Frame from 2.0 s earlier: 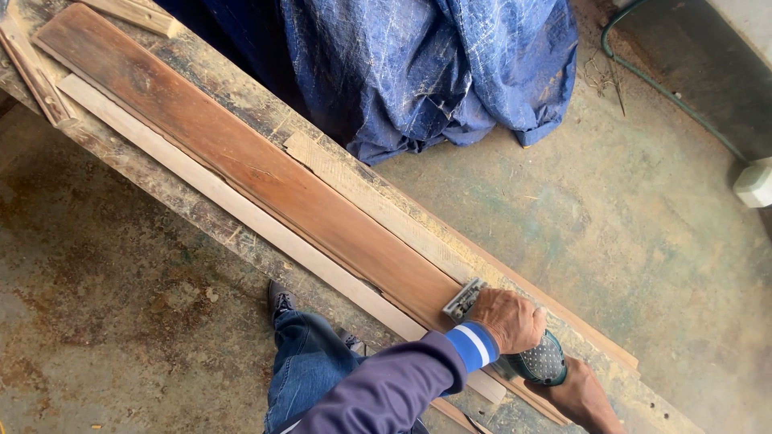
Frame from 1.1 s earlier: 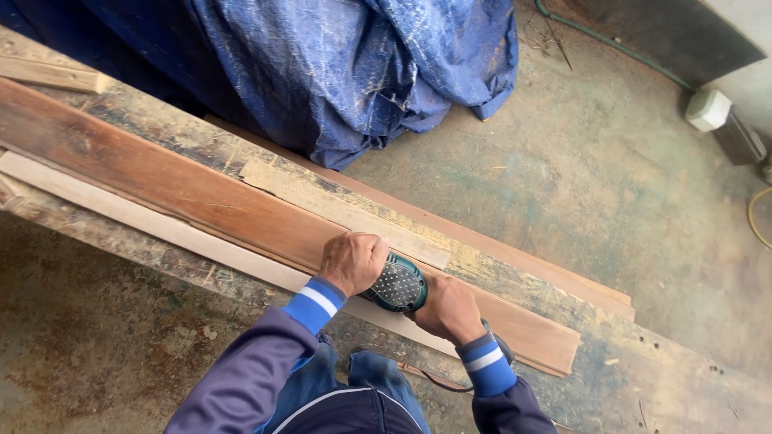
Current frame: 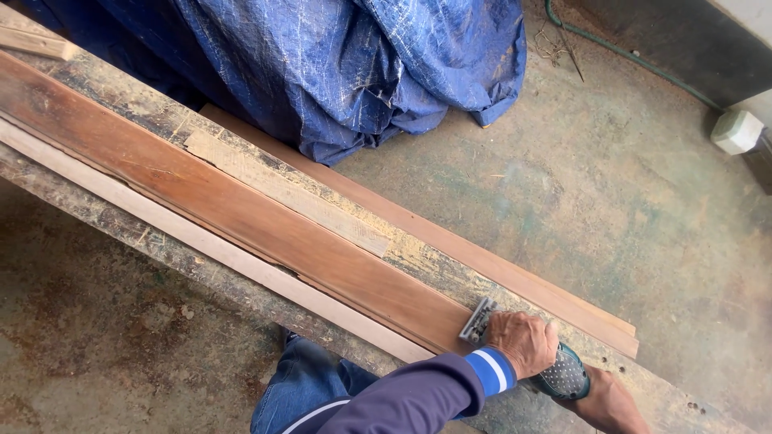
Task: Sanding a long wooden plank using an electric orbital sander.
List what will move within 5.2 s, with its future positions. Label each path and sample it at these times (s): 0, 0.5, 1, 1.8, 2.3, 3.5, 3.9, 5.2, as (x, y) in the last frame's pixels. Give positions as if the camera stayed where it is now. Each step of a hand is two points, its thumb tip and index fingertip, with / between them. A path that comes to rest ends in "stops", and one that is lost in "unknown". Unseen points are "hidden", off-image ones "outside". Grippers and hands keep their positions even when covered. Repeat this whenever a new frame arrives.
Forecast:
green electric orbital sander: (548, 364) (502, 328) (380, 281) (448, 345) (520, 383) (377, 284) (344, 257) (187, 175)
left hand: (552, 326)/(538, 341) (497, 284)/(488, 302) (365, 236)/(364, 255) (443, 300)/(434, 316) (522, 342)/(507, 357) (372, 242)/(370, 262) (288, 205)/(293, 227) (120, 107)/(133, 141)
right hand: (553, 397)/(567, 379) (518, 356)/(534, 339) (400, 308)/(417, 289) (464, 373)/(467, 335) (533, 413)/(543, 393) unknown

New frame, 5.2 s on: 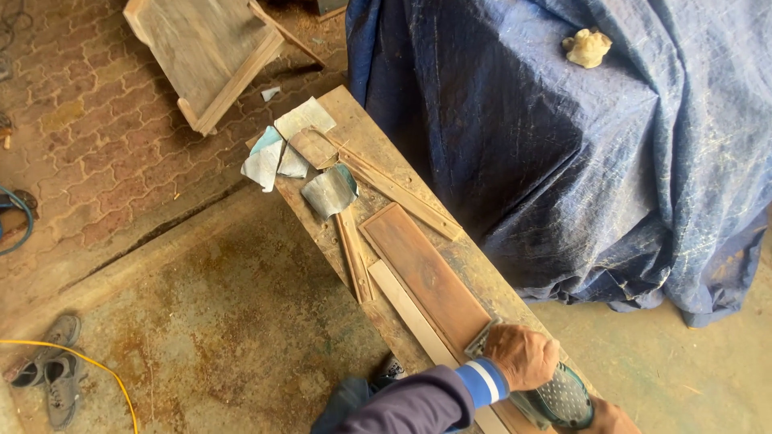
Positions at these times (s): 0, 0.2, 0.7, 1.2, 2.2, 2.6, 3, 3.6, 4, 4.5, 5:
green electric orbital sander: (549, 389) (517, 362) (444, 287) (396, 242) (531, 383) outside (520, 400) (400, 274) (388, 261) (467, 341) (403, 285)
left hand: (554, 341)/(539, 362) (522, 310)/(508, 330) (447, 241)/(435, 261) (398, 203)/(382, 222) (543, 335)/(522, 353) (603, 408)/(584, 418) (537, 351)/(517, 368) (409, 230)/(394, 250) (394, 218)/(381, 238) (470, 288)/(456, 307) (403, 234)/(391, 256)
right hand: (552, 420)/(562, 395) (530, 393)/(543, 375) (450, 315)/(470, 306) (406, 269)/(423, 261) (534, 417)/(552, 414) outside outside/(547, 427) (402, 300)/(427, 274) (390, 290)/(417, 262) (471, 377)/(491, 352) (412, 317)/(435, 304)

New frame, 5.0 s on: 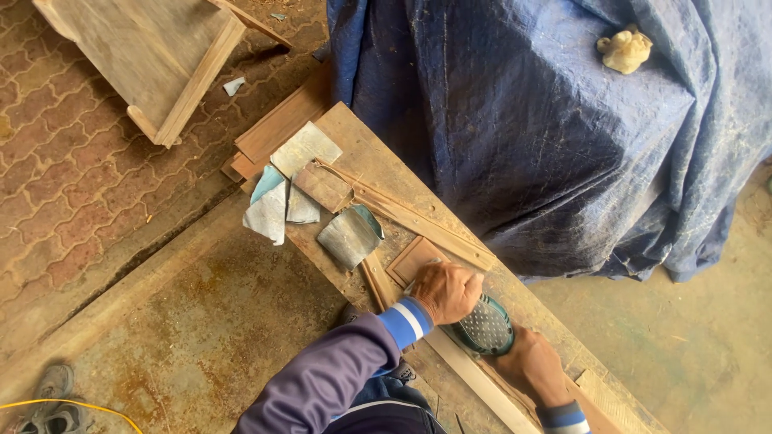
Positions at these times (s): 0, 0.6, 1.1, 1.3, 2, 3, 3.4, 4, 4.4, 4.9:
green electric orbital sander: (474, 321) (434, 261) (465, 288) (497, 310) (607, 397) (611, 414) (535, 350) (441, 276) (416, 261) (486, 328)
left hand: (479, 273)/(463, 294) (437, 215)/(423, 235) (465, 241)/(451, 261) (505, 263)/(491, 279) (633, 355)/(614, 367) (634, 371)/(612, 382) (545, 306)/(530, 319) (445, 230)/(428, 251) (424, 215)/(408, 236) (490, 279)/(472, 300)
right hand: (484, 352)/(501, 332) (447, 296)/(465, 284) (477, 321)/(495, 306) (507, 342)/(526, 326) (606, 431)/(624, 427) outside (538, 383)/(556, 368) (451, 311)/(470, 301) (430, 295)/(452, 285) (494, 364)/(512, 350)

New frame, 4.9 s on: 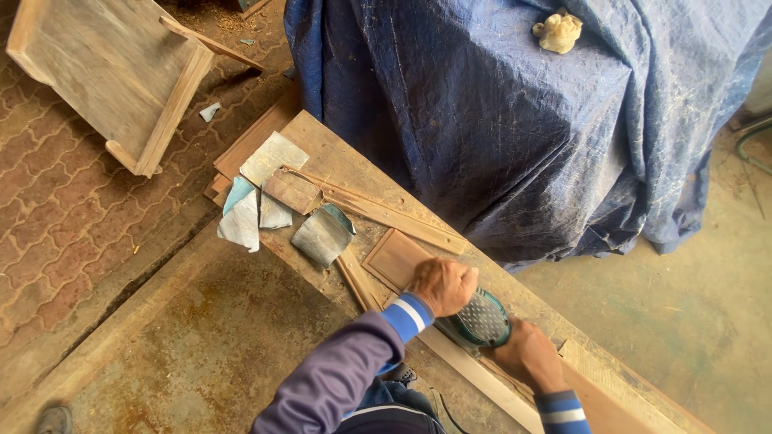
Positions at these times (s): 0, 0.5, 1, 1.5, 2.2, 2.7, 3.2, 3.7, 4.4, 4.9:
green electric orbital sander: (472, 315) (466, 293) (430, 261) (489, 303) (657, 411) outside (619, 377) (574, 354) outside (608, 407)
left hand: (470, 267)/(455, 289) (466, 246)/(452, 268) (429, 216)/(417, 236) (497, 261)/(481, 275) (674, 365)/(650, 382) (723, 412)/(696, 416) (645, 335)/(614, 346) (588, 312)/(568, 321) (673, 402)/(651, 406) (624, 370)/(605, 376)
right hand: (482, 348)/(499, 332) (479, 328)/(493, 315) (445, 294)/(460, 281) (506, 336)/(517, 324) outside outside (633, 411)/(635, 389) (594, 388)/(597, 366) outside (612, 432)/(617, 396)

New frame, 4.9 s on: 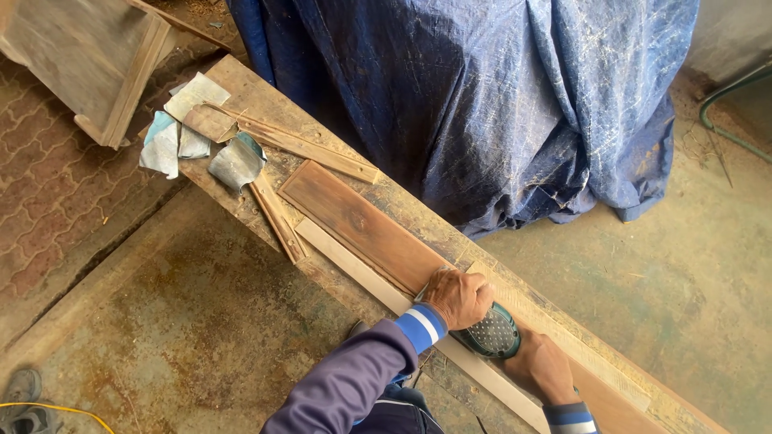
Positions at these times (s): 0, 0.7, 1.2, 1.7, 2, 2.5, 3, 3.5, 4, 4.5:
green electric orbital sander: (482, 325) (463, 307) (478, 317) (458, 288) (476, 289) (511, 313) (487, 298) (469, 291) (533, 333) (595, 384)
left hand: (488, 283)/(476, 293) (467, 262)/(456, 274) (485, 272)/(473, 285) (467, 246)/(455, 259) (489, 244)/(473, 255) (524, 267)/(506, 278) (496, 251)/(481, 263) (479, 245)/(464, 257) (544, 285)/(529, 297) (611, 338)/(595, 353)
right hand: (489, 352)/(502, 322) (473, 336)/(489, 316) (482, 346)/(500, 327) (470, 321)/(485, 309) (487, 321)/(503, 308) (515, 345)/(534, 335) (496, 329)/(513, 316) (481, 322)/(497, 306) (536, 364)/(555, 356) (597, 416)/(614, 410)

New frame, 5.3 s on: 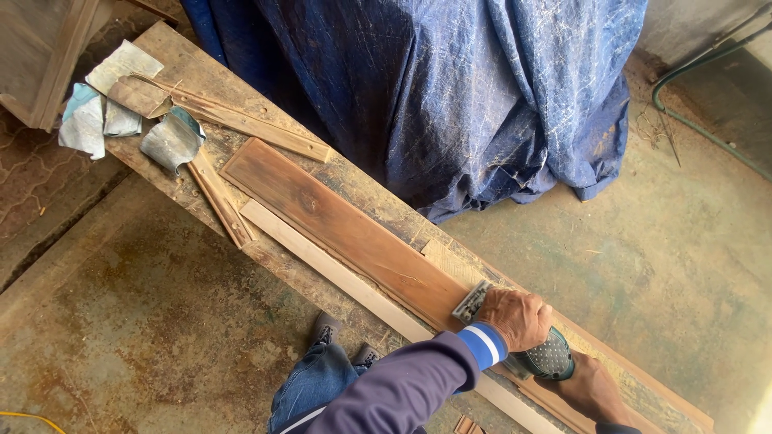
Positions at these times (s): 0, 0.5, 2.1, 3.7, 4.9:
green electric orbital sander: (536, 348) (496, 322) (480, 335) (503, 316) (297, 190)
left hand: (548, 304)/(532, 316) (500, 276)/(489, 290) (484, 289)/(472, 304) (504, 273)/(492, 286) (281, 136)/(280, 158)
right hand: (538, 378)/(555, 371) (504, 352)/(521, 343) (491, 363)/(505, 347) (515, 345)/(522, 319) (317, 220)/(337, 209)

